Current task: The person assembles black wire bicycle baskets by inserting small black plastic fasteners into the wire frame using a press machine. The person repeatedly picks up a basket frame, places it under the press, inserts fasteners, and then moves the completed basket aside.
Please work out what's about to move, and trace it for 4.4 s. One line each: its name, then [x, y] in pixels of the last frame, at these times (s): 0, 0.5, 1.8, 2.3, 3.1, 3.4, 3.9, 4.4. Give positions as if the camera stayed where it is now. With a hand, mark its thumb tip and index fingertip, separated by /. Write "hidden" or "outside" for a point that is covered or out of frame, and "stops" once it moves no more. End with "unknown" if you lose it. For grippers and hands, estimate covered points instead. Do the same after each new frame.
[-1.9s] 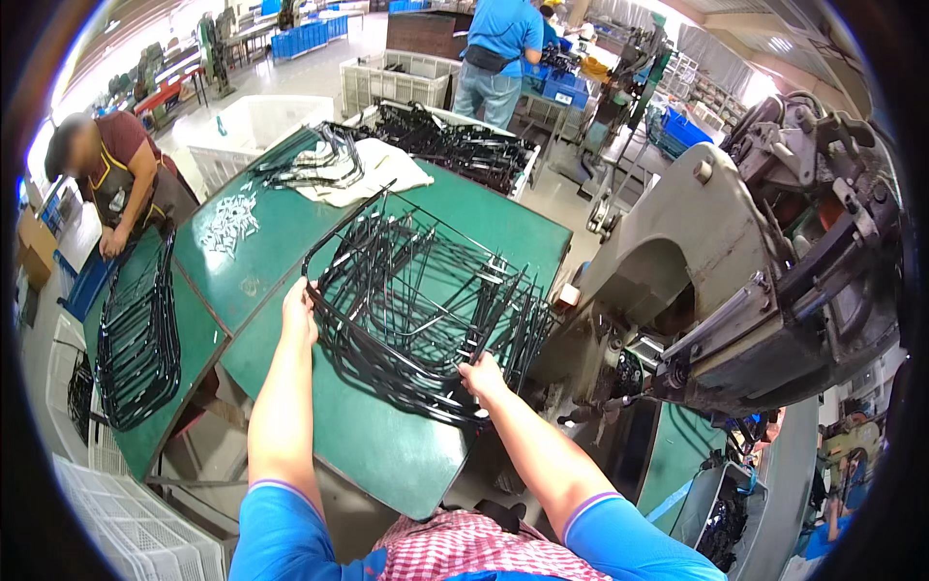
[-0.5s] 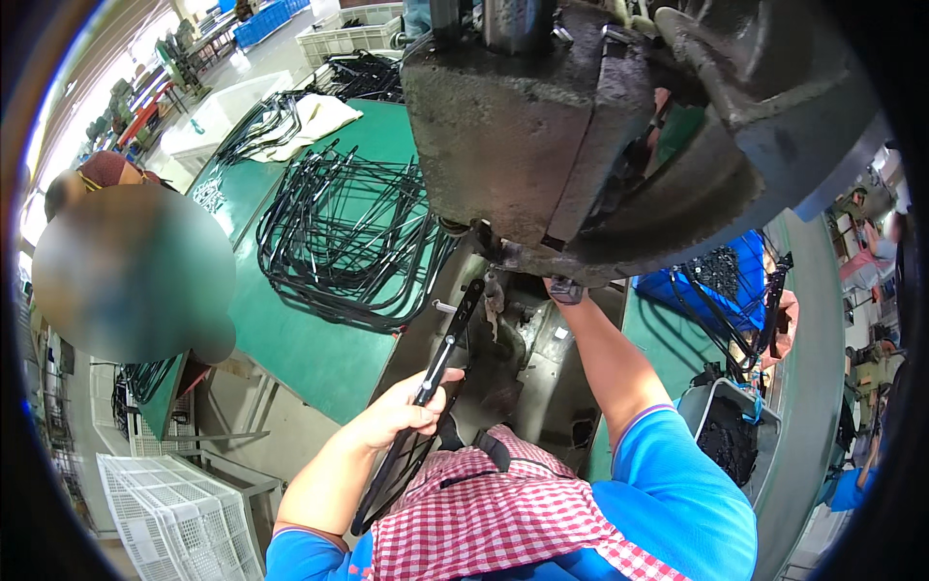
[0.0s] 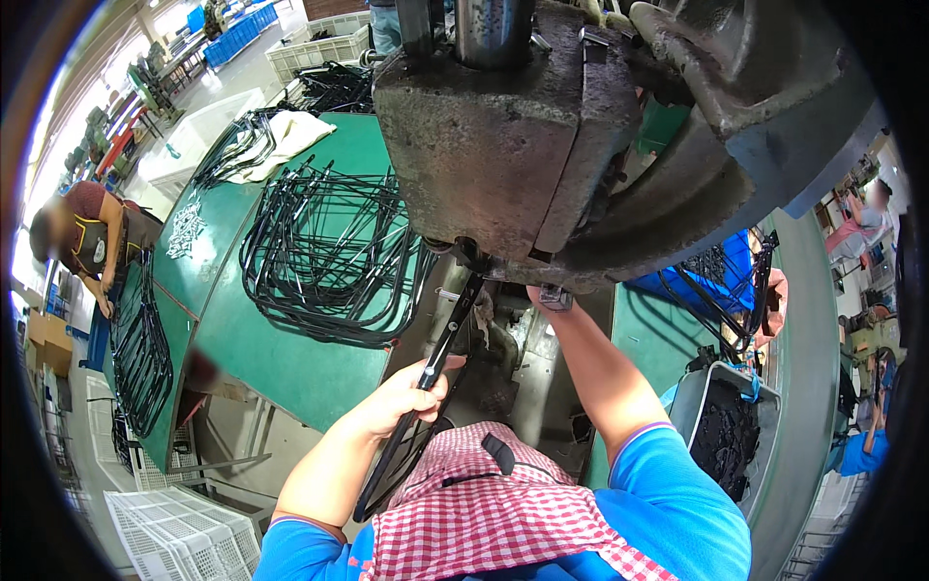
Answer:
black wire basket frame: [422, 395] [434, 383] [405, 404] [427, 385] [437, 402] [437, 387] [433, 386] [434, 399]
left hand: [442, 399]/[462, 363] [447, 393]/[462, 357] [405, 410]/[438, 392] [410, 414]/[449, 384] [389, 413]/[430, 378] [389, 403]/[426, 369] [394, 411]/[424, 374] [391, 401]/[429, 369]
right hand: [522, 255]/[518, 248] [505, 276]/[499, 283] [403, 333]/[413, 330] [488, 283]/[490, 277] [694, 428]/[701, 420] [699, 451]/[710, 450] [688, 425]/[708, 420] [705, 446]/[706, 448]

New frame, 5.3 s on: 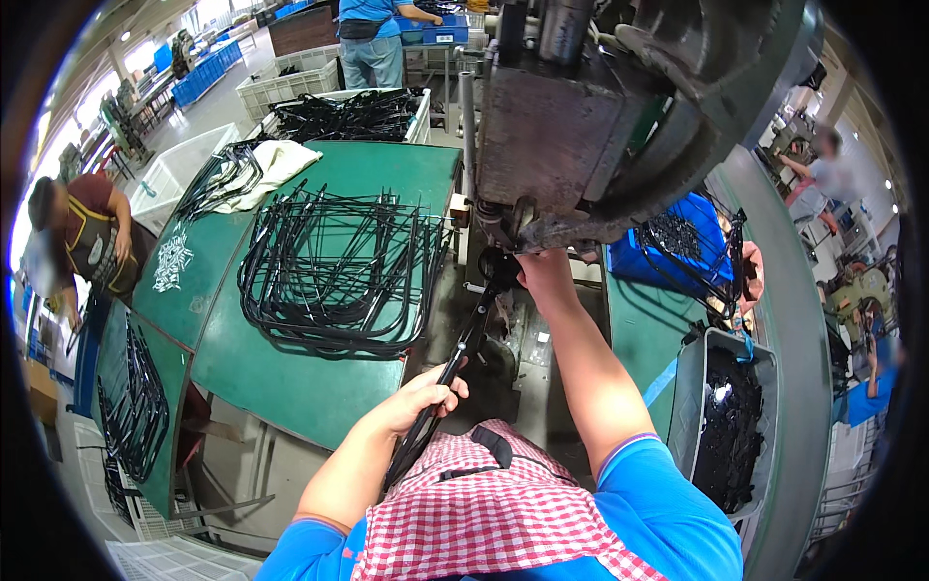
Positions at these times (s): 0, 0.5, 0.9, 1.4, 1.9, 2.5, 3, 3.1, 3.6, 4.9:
black wire basket frame: [447, 378] [459, 375] [458, 380] [404, 496] [583, 457] [518, 427] [444, 440] [443, 430] [446, 367] [443, 378]
flat black bracket plate: [498, 267] [500, 275] [504, 276] [473, 375] [341, 399] hidden hidden hidden hidden hidden
left hand: [447, 390]/[465, 366] [463, 400]/[476, 364] [470, 395]/[478, 380] [392, 541]/[442, 497] [446, 471]/[434, 428] [533, 466]/[524, 416] [449, 490]/[467, 435] [438, 477]/[462, 425] [429, 433]/[451, 387] [434, 415]/[454, 377]
right hand: [512, 247]/[516, 251] [509, 260]/[515, 240] [519, 263]/[525, 259] [580, 367]/[561, 375] [752, 428]/[719, 399] [543, 367]/[529, 354] [536, 280]/[540, 267] [535, 278]/[540, 272] [533, 282]/[540, 261] [518, 264]/[516, 265]

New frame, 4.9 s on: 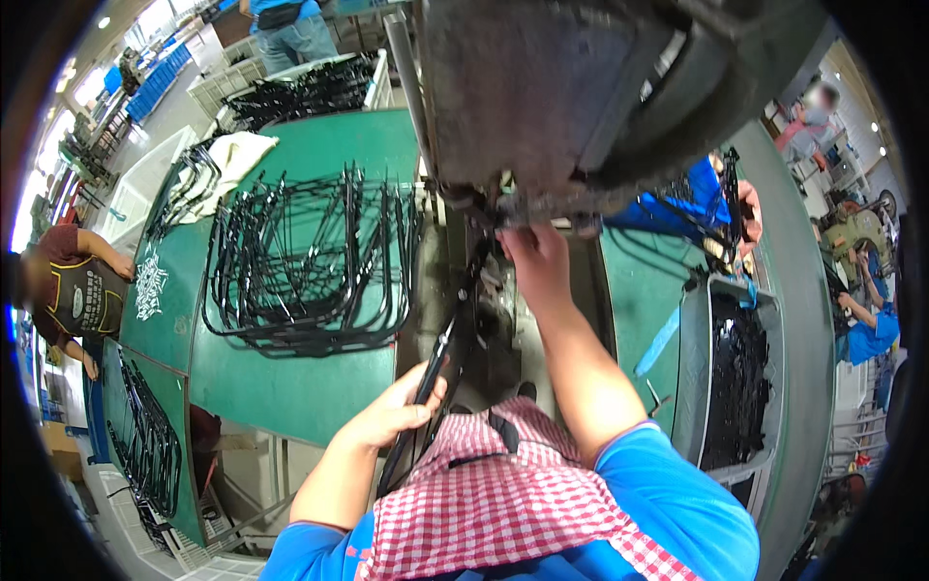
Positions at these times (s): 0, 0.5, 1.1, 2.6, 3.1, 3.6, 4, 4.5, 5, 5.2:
black wire basket frame: [436, 370] [487, 397] [533, 386] [444, 404] [432, 387] [437, 393] [476, 443] [867, 357] [805, 220] [754, 173]
flat black bracket plate: hidden hidden hidden hidden hidden hidden hidden [800, 151] [750, 70] [694, 61]
flat black bracket plate: hidden hidden hidden [494, 250] [483, 243] [487, 249] [599, 369] hidden [880, 260] [820, 172]
left hand: [431, 416]/[448, 364] [424, 410]/[432, 355] [447, 403]/[454, 350] [436, 400]/[448, 360] [443, 396]/[456, 356] [445, 398]/[457, 360] [441, 463]/[466, 398] [737, 404]/[776, 280] [661, 191]/[650, 178] [641, 178]/[634, 161]
right hand: [502, 232]/[501, 232] [537, 270]/[549, 242] [706, 352]/[719, 347] [517, 222]/[512, 218] [500, 221]/[504, 234] [499, 222]/[509, 241] [559, 311]/[551, 313] [651, 454]/[630, 408] [807, 343]/[792, 349] [767, 258]/[761, 259]

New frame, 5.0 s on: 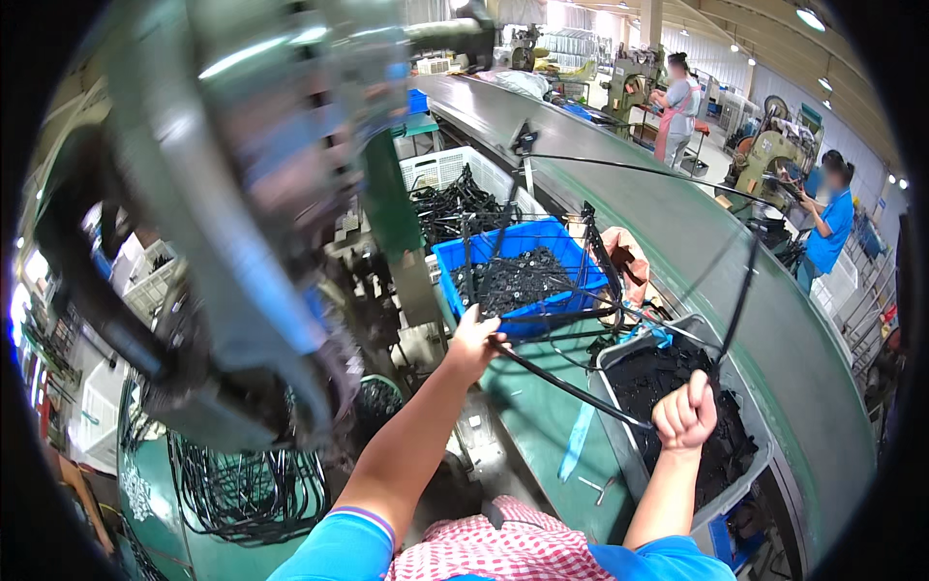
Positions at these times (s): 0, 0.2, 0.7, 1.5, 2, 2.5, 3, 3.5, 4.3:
black wire basket frame: [617, 290] [576, 248] [541, 260] [522, 335] stops
black wire basket frame: hidden hidden hidden [234, 468] [223, 470] [275, 575] outside [350, 554] [341, 535]
flat black bracket plate: [524, 141] [496, 155] [474, 202] hidden hidden hidden hidden hidden hidden
flat black bracket plate: [768, 229] [661, 187] [596, 212] hidden hidden hidden [595, 210] stops
left hand: [495, 317]/[488, 305] [480, 310]/[469, 296] [481, 330]/[477, 304] [226, 530]/[221, 527] [172, 522]/[182, 515] [176, 579]/[200, 531] outside/[368, 576] [353, 550]/[368, 528] [342, 529]/[360, 512]
right hand: [714, 380]/[698, 396] [658, 296]/[653, 301] [614, 292]/[623, 284] [329, 502]/[330, 491] [296, 468]/[301, 471] [380, 527]/[382, 521] [387, 383]/[385, 372] [389, 395]/[384, 384] [345, 440]/[343, 427]

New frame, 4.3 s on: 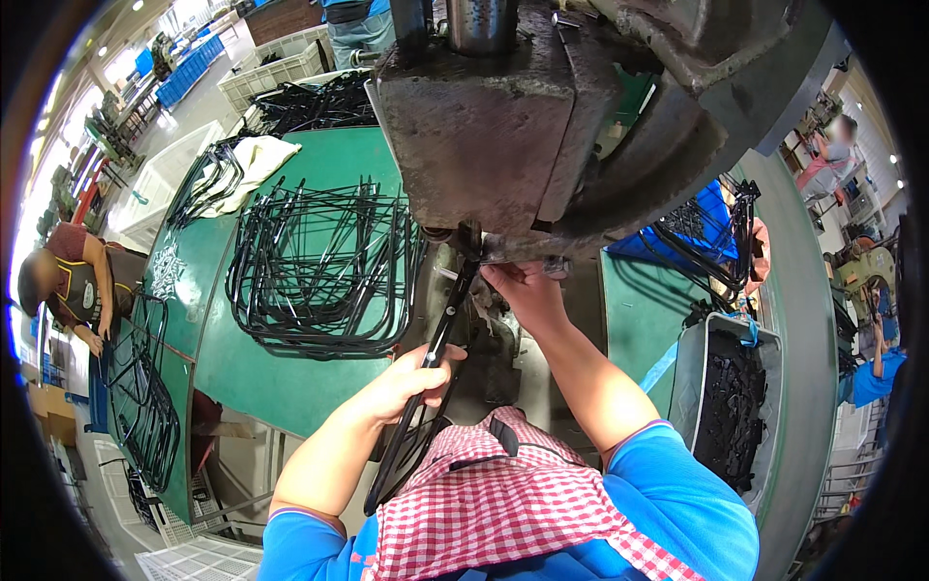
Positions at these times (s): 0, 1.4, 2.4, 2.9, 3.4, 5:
black wire basket frame: [428, 378] [435, 385] [452, 387] [436, 395] stops
flat black bracket plate: hidden hidden hidden hidden [736, 359] [495, 267]
left hand: [450, 372]/[465, 358] [413, 410]/[428, 372] [445, 413]/[444, 377] [423, 411]/[434, 379] [417, 403]/[434, 375] [444, 379]/[464, 364]
right hand: [484, 272]/[486, 257] [518, 287]/[536, 254] [685, 361]/[695, 362] [680, 355]/[687, 358] [730, 359]/[731, 354] [490, 407]/[485, 401]

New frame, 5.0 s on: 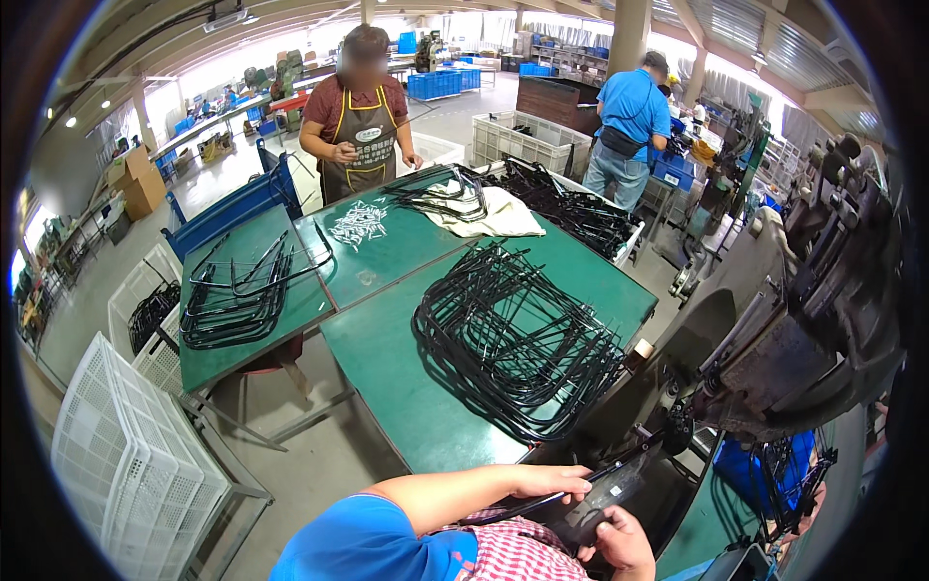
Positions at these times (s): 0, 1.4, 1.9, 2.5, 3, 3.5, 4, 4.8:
black wire basket frame: [559, 497] [564, 487] [570, 488] [502, 557] outside [611, 537] [581, 490] [587, 479]
flat black bracket plate: [675, 428] [659, 424] [654, 420] [661, 470] [578, 507] hidden hidden hidden
left hand: [588, 487]/[596, 486] [581, 486]/[591, 480] [585, 490]/[593, 481] outside [562, 554]/[547, 515] [586, 570]/[611, 528] [573, 521]/[586, 477] [561, 514]/[579, 481]
right hand: [599, 526]/[596, 521] [673, 414]/[676, 413] [674, 412]/[670, 414] [677, 506]/[635, 507] outside [649, 511]/[643, 511] [653, 432]/[627, 440] [675, 443]/[662, 449]

